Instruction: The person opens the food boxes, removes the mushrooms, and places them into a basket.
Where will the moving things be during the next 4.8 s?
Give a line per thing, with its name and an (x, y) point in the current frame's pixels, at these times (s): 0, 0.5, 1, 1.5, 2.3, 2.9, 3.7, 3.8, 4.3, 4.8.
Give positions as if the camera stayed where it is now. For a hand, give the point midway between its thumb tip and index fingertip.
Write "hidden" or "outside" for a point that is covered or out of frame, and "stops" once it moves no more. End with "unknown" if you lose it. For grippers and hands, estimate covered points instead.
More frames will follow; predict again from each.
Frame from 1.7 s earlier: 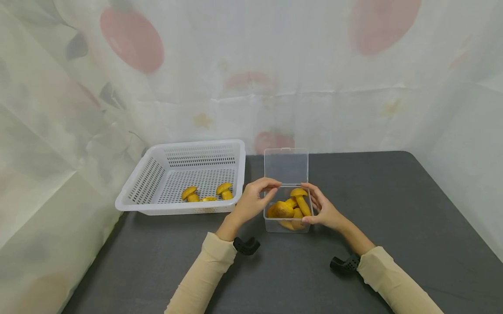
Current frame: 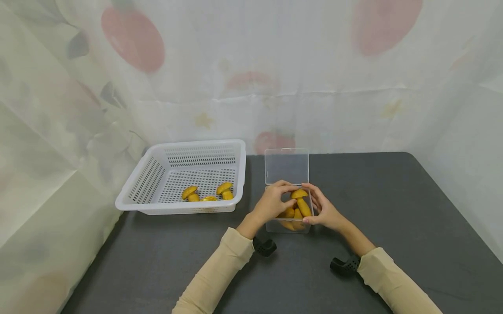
yellow mushroom: (302, 201) (301, 202) (299, 203) (297, 201) (291, 193) (282, 187) (258, 181) (254, 180) (239, 178) (224, 179)
left hand: (293, 195) (293, 195) (291, 198) (288, 196) (280, 188) (269, 183) (244, 179) (241, 178) (226, 175) (211, 176)

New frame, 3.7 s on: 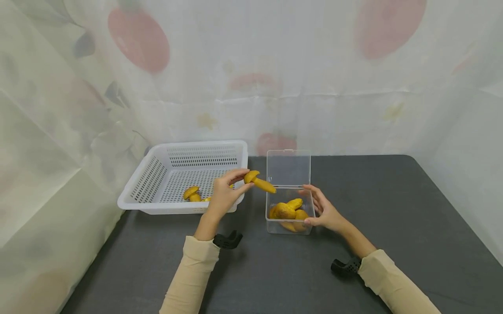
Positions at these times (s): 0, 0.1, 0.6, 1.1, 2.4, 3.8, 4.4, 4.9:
yellow mushroom: (259, 181) (256, 180) (241, 178) (226, 179) (217, 186) stops
left hand: (246, 180) (243, 179) (227, 175) (213, 176) (219, 179) (261, 188) (275, 198) (283, 205)

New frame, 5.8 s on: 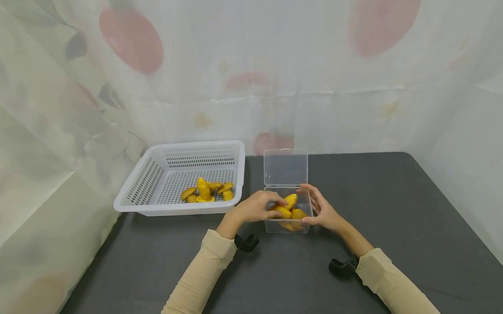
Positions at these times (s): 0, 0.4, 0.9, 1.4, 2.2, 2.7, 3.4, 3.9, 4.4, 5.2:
yellow mushroom: (287, 206) (288, 203) (289, 202) (288, 198) (277, 189) (266, 183) (252, 178) (241, 177) (228, 178) (229, 190)
left hand: (281, 213) (281, 212) (281, 210) (279, 207) (269, 198) (257, 194) (243, 189) (232, 188) (221, 186) (227, 188)

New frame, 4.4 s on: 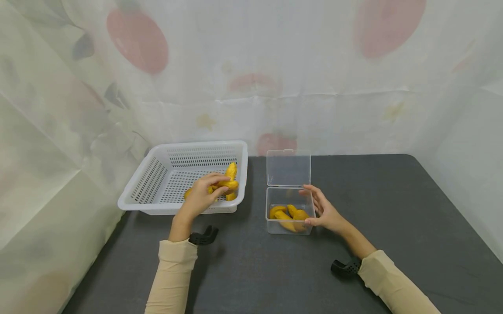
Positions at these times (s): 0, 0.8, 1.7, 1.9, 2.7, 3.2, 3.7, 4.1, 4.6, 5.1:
yellow mushroom: (230, 178) (232, 190) hidden hidden (230, 192) stops
left hand: (224, 186) (229, 188) (253, 193) (257, 195) (272, 201) (283, 207) (292, 211) (298, 213) stops

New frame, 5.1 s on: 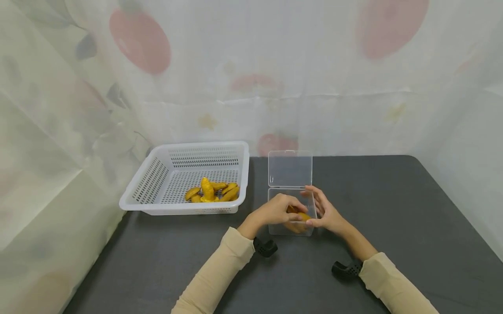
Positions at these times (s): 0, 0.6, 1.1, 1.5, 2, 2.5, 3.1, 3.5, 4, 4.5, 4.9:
yellow mushroom: (301, 216) (301, 215) (301, 211) (301, 207) (293, 196) (280, 185) (257, 180) (241, 181) (225, 185) (220, 197) (220, 197)
left hand: (300, 217) (297, 213) (297, 210) (295, 206) (289, 200) (277, 192) (255, 186) (239, 184) (221, 184) (218, 187) (225, 187)

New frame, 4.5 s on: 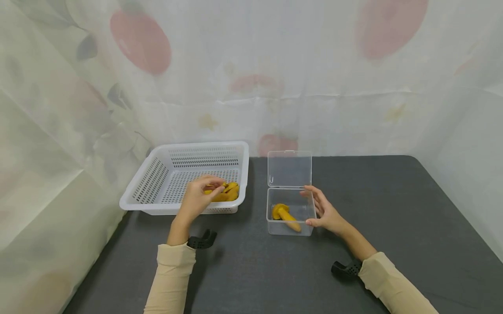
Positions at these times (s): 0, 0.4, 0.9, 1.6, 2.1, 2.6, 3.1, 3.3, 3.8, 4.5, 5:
yellow mushroom: (286, 217) (286, 217) (286, 217) (286, 217) (286, 217) (286, 217) (286, 217) (290, 217) (294, 219) (301, 217) (302, 217)
left hand: (218, 187) (225, 187) (236, 187) (258, 193) (270, 198) (280, 203) (290, 206) (287, 203) (289, 205) (294, 212) (295, 212)

